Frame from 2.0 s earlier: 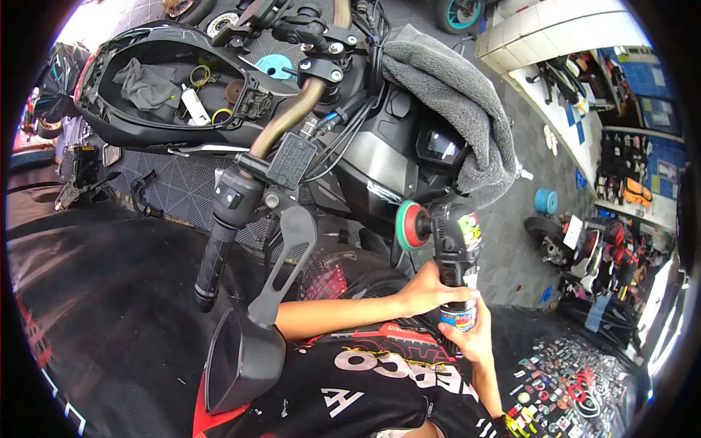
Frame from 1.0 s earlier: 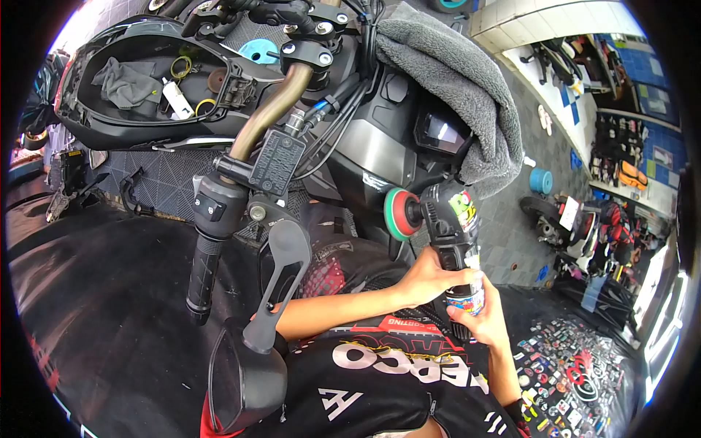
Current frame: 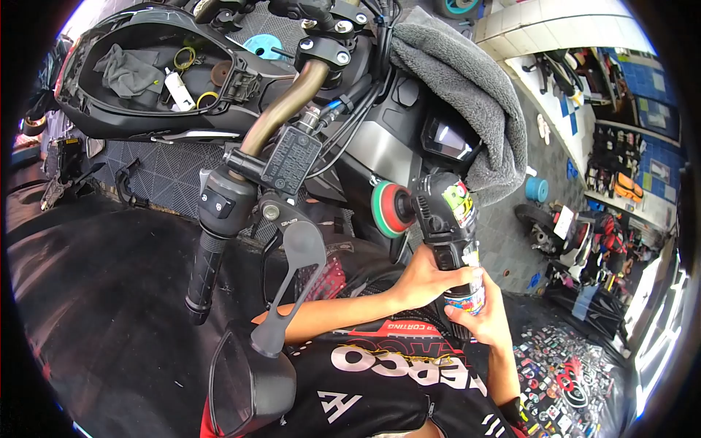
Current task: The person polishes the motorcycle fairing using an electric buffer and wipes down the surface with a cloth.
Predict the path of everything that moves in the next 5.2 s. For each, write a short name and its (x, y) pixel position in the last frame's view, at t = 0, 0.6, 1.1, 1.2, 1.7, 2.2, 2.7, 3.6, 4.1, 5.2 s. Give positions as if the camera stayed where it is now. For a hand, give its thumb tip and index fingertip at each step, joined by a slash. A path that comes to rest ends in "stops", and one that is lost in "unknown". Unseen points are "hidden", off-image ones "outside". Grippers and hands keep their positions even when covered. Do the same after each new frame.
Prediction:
sticker-covered electric buffer: (448, 227) (445, 230) (436, 230) (430, 227) (431, 228) (429, 229) (449, 234) (452, 237) (446, 228) (433, 226)
left hand: (475, 273)/(473, 260) (468, 278)/(465, 259) (458, 282)/(459, 255) (455, 282)/(457, 252) (461, 280)/(462, 253) (457, 282)/(460, 256) (472, 281)/(472, 259) (477, 278)/(474, 263) (473, 276)/(472, 250) (459, 275)/(460, 249)
right hand: (448, 309)/(461, 276) (439, 312)/(455, 280) (433, 310)/(451, 277) (432, 309)/(451, 276) (439, 307)/(455, 274) (436, 309)/(455, 270) (451, 307)/(462, 276) (451, 307)/(458, 278) (450, 305)/(461, 274) (438, 302)/(453, 268)

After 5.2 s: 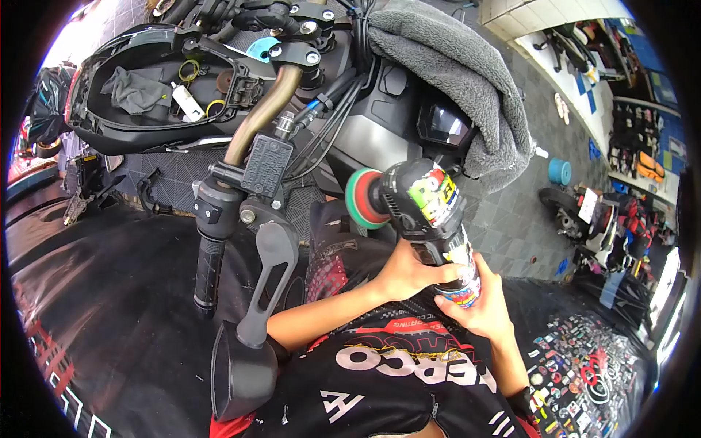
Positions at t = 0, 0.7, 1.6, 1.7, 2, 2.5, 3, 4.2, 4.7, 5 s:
sticker-covered electric buffer: (432, 219) (457, 258) (456, 230) (454, 227) (432, 219) (426, 240) (422, 255) (422, 252) (425, 242) (421, 238)
left hand: (459, 271)/(461, 242) (475, 304)/(479, 277) (478, 275)/(478, 251) (477, 275)/(477, 249) (463, 272)/(467, 240) (442, 278)/(443, 234) (441, 297)/(452, 263) (431, 299)/(443, 267) (420, 295)/(443, 263) (415, 295)/(440, 261)
right hand: (439, 299)/(456, 262) (457, 323)/(468, 292) (454, 302)/(466, 272) (454, 302)/(467, 273) (446, 303)/(464, 262) (439, 311)/(459, 262) (422, 319)/(437, 272) (409, 311)/(416, 285) (402, 303)/(416, 278) (400, 300)/(416, 273)

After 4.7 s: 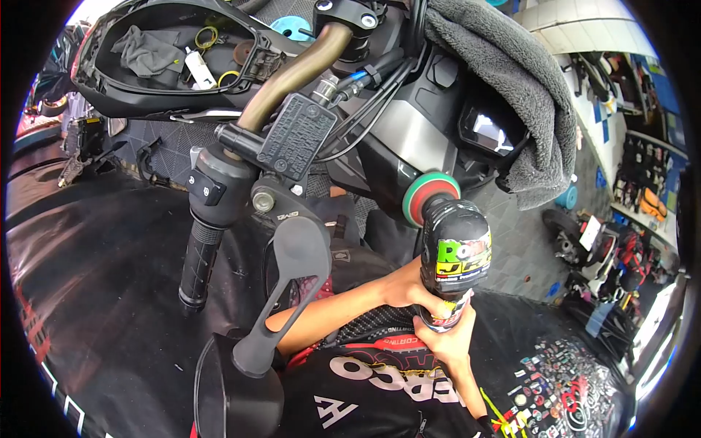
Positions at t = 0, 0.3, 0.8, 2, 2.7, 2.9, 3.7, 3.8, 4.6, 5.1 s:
sticker-covered electric buffer: (453, 255) (452, 250) (452, 244) (433, 260) (419, 280) (425, 273) (420, 276) (418, 273) (430, 267) (426, 275)
left hand: (445, 315)/(471, 282) (442, 315)/(472, 280) (440, 312)/(473, 272) (455, 318)/(462, 279) (440, 324)/(446, 288) (444, 322)/(447, 288) (453, 316)/(454, 285) (444, 317)/(444, 279) (436, 317)/(428, 284) (434, 320)/(427, 288)
right hand: (418, 319)/(436, 292) (417, 315)/(437, 287) (417, 311)/(438, 284) (428, 333)/(431, 294) (423, 331)/(424, 297) (423, 334)/(423, 298) (438, 332)/(421, 290) (435, 329)/(419, 270) (427, 333)/(400, 292) (427, 334)/(395, 301)

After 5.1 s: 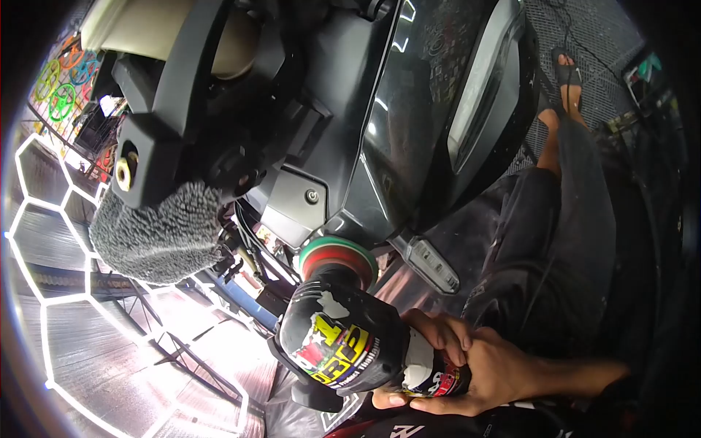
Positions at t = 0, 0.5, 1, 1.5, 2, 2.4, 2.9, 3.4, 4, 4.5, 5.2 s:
sticker-covered electric buffer: (353, 342) (342, 326) (348, 327) (361, 340) (355, 363) (334, 366) (318, 362) (324, 363) (340, 372) (345, 347) (364, 351)
left hand: (393, 398)/(439, 339) (378, 393)/(416, 335) (364, 391)/(396, 345) (362, 406)/(399, 372) (335, 395)/(356, 403) (327, 388)/(338, 403) (321, 383)/(330, 401) (323, 384)/(332, 400) (319, 408)/(338, 406) (360, 406)/(380, 378) (371, 430)/(434, 369)
right hand: (420, 409)/(431, 347) (394, 408)/(413, 318) (389, 405)/(406, 323) (385, 416)/(410, 353) (390, 403)/(419, 379) (385, 401)/(401, 388) (366, 399)/(380, 389) (359, 402)/(381, 391) (380, 424)/(416, 383) (376, 413)/(380, 362) (392, 432)/(419, 378)

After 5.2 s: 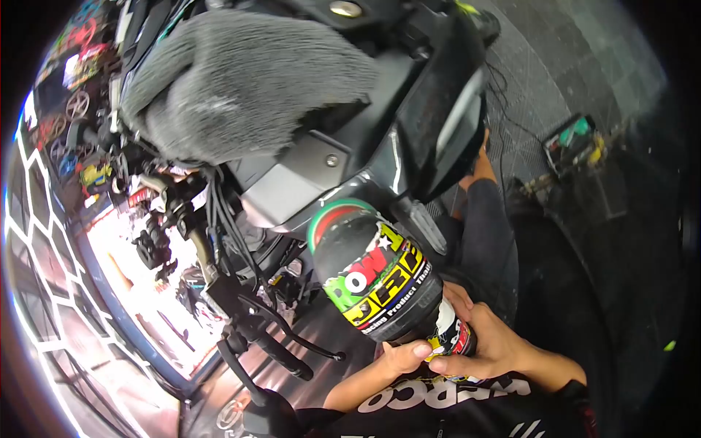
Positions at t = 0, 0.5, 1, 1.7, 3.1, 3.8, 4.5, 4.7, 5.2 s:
sticker-covered electric buffer: (386, 287) (408, 259) (374, 209) (415, 206) (395, 243) (398, 264) (377, 270) (415, 264) (365, 285)
left hand: (425, 354)/(450, 287) (434, 341)/(447, 279) (336, 322)/(378, 275) (391, 316)/(435, 250) (390, 354)/(387, 290) (410, 352)/(417, 278) (410, 346)/(414, 291) (434, 341)/(448, 291) (392, 351)/(416, 308)
right hand: (429, 371)/(428, 319) (429, 378)/(450, 298) (395, 367)/(447, 257) (434, 348)/(458, 248) (437, 362)/(446, 279) (421, 354)/(427, 304) (406, 353)/(410, 308) (428, 351)/(440, 312) (389, 359)/(403, 320)

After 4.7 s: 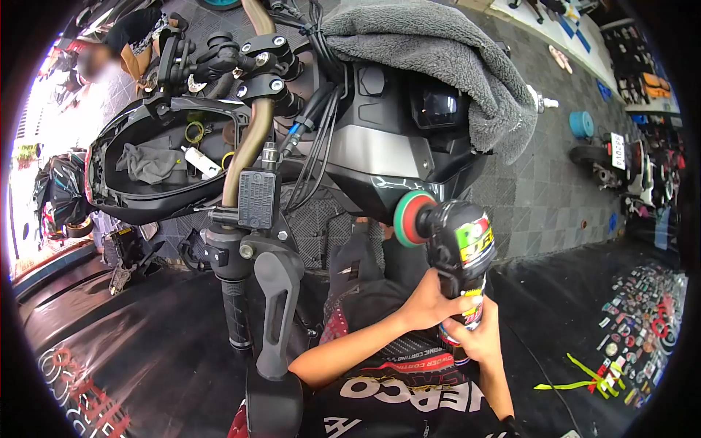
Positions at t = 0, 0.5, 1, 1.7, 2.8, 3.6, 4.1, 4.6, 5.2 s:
sticker-covered electric buffer: (460, 254) (414, 259) (456, 249) (480, 314) (640, 258) (609, 340) (555, 390) (589, 362) (607, 306)
gray microfiber towel: (451, 55) (451, 55) (451, 55) (451, 55) (451, 55) (451, 55) (451, 55) (451, 55) (418, 302)
motorcycle handlebar with mirrors: (264, 66) (264, 66) (264, 66) (264, 66) (268, 62) (287, 70) (286, 61) stops
left hand: (473, 301)/(476, 274) (433, 314)/(445, 286) (469, 299)/(470, 275) (488, 391)/(494, 344) (259, 300)/(205, 318) (175, 202)/(153, 194) (240, 274)/(217, 265) (469, 183)/(509, 147) unknown
right hand: (444, 321)/(454, 294) (415, 327)/(429, 295) (440, 318)/(458, 290) (461, 376)/(469, 325) (626, 298)/(615, 253) (576, 385)/(572, 323) (504, 429)/(515, 383) (550, 401)/(556, 368) (597, 339)/(591, 307)

